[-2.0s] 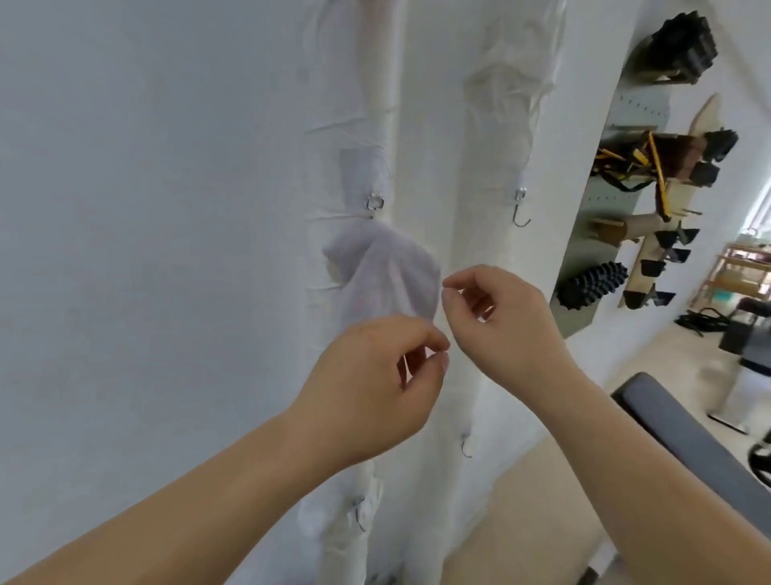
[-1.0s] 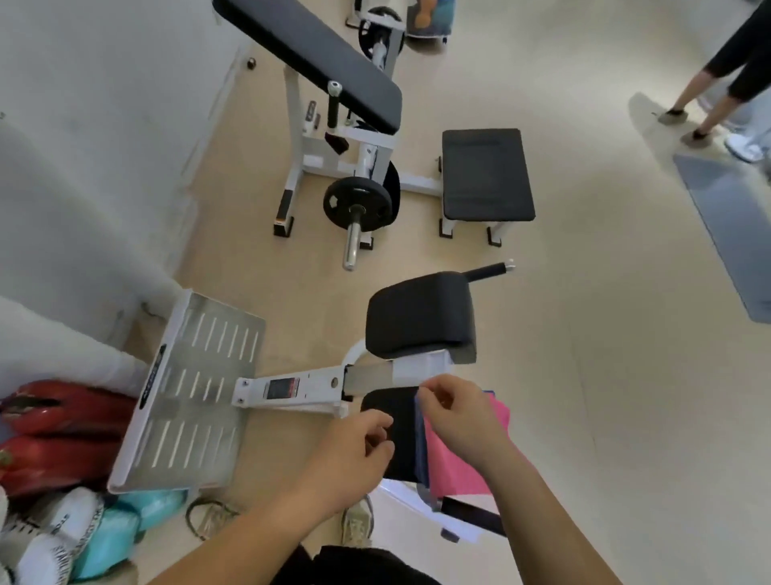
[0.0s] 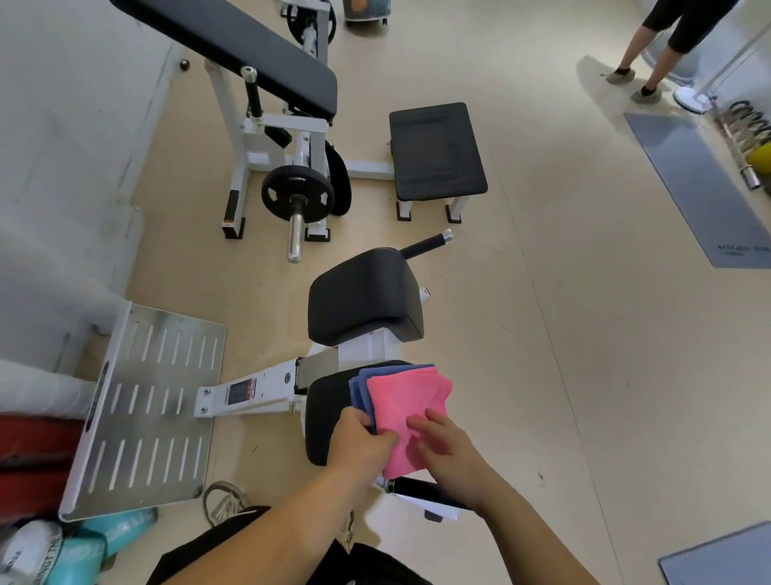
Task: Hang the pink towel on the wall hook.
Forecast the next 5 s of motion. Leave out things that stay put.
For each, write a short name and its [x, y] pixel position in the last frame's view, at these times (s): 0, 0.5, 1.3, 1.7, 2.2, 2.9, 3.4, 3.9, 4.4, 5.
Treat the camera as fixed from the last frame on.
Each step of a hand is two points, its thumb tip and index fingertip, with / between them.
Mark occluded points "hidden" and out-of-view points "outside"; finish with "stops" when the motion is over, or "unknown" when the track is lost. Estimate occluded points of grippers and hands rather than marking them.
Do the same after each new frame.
pink towel: [407, 410] [410, 415] [167, 350] outside hidden hidden hidden hidden hidden hidden
left hand: [394, 435]/[376, 427] [410, 435]/[403, 428] [150, 340]/[164, 319] outside unknown
right hand: [420, 439]/[407, 421] [433, 431]/[420, 419] [207, 318]/[206, 287] outside unknown

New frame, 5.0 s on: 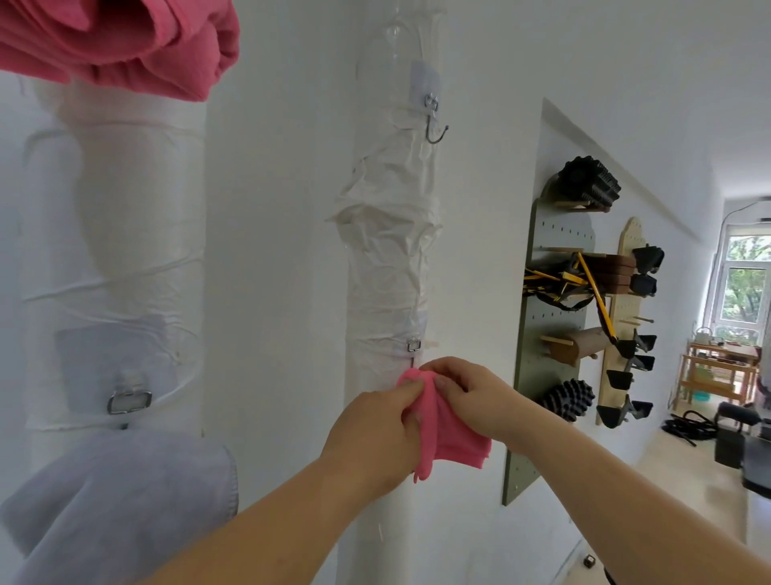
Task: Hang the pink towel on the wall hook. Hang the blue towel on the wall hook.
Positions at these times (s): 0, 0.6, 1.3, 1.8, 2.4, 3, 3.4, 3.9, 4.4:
pink towel: [443, 425] [441, 417] [436, 400] stops
left hand: [422, 404]/[436, 376] [404, 404]/[417, 418] outside unknown
right hand: [438, 378]/[420, 375] [450, 371]/[423, 362] outside unknown

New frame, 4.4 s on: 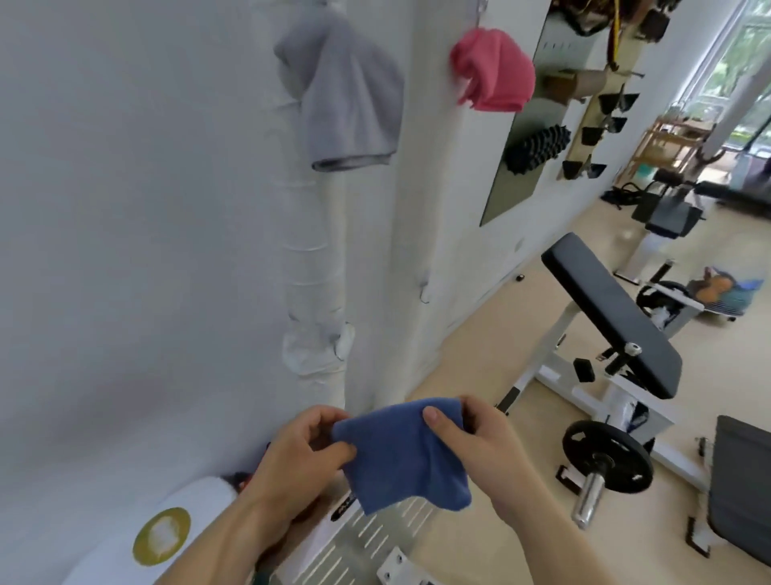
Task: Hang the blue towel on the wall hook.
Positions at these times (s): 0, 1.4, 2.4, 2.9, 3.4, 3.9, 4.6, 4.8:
blue towel: [404, 456] [348, 360] [352, 368] stops
left hand: [340, 458]/[352, 431] [324, 360]/[320, 364] [335, 367]/[327, 350] [337, 365]/[333, 355] [333, 361]/[333, 357] [336, 362]/[339, 369] [331, 366]/[333, 364] [327, 364]/[332, 360]
right hand: [429, 414]/[441, 427] [346, 352]/[342, 346] [340, 358]/[341, 357] [353, 365]/[341, 354] [349, 359]/[341, 353] [348, 363]/[338, 353] [356, 363]/[344, 351] [354, 363]/[346, 356]

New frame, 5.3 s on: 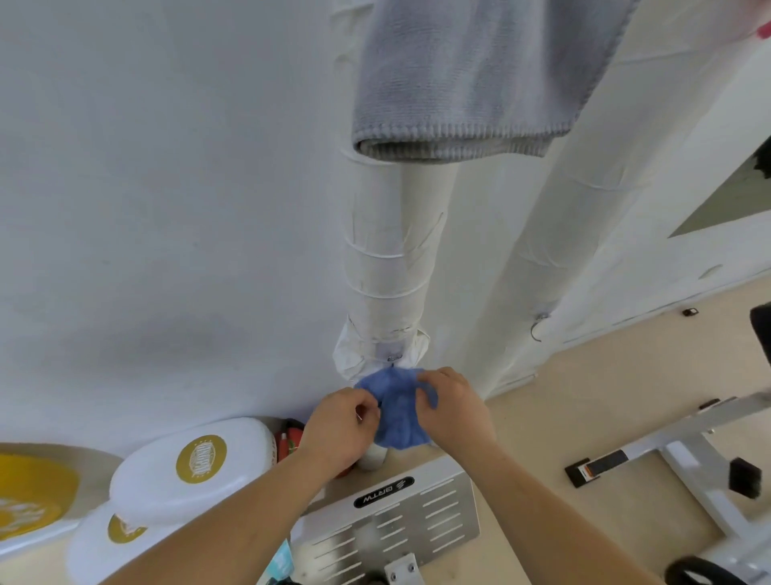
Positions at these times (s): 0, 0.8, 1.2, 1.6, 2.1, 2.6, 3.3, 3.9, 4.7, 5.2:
blue towel: hidden outside outside outside outside outside outside [615, 395] [549, 355] [553, 355]
left hand: [367, 406]/[377, 419] outside outside outside outside outside outside [564, 366]/[570, 356] [512, 339]/[513, 338] [541, 350]/[536, 347]
right hand: [425, 390]/[415, 376] outside outside outside outside outside outside [620, 372]/[631, 376] [552, 329]/[565, 325] [549, 350]/[536, 335]

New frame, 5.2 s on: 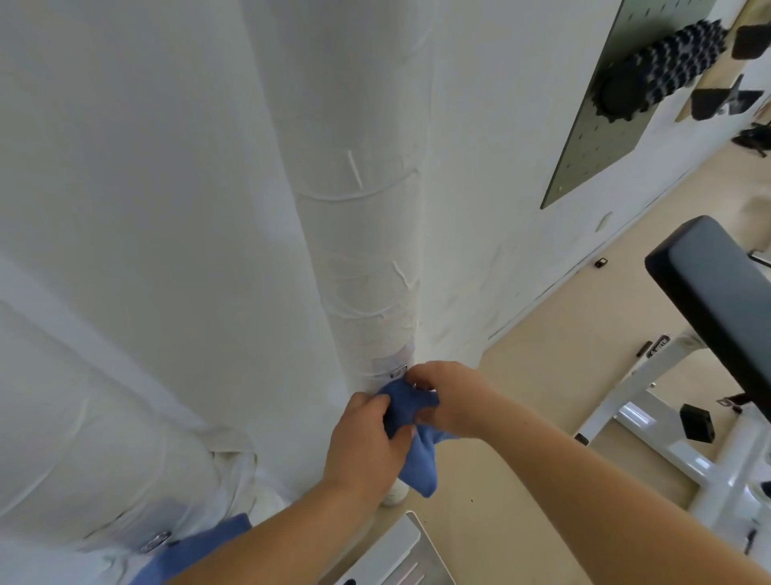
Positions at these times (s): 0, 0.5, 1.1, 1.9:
blue towel: [413, 434] [408, 433] [407, 429] [396, 439]
left hand: [407, 419]/[397, 420] [398, 413]/[392, 410] [391, 400]/[392, 408] [363, 436]/[375, 419]
right hand: [421, 414]/[405, 391] [417, 417]/[404, 393] [413, 413]/[401, 385] [418, 415]/[400, 376]

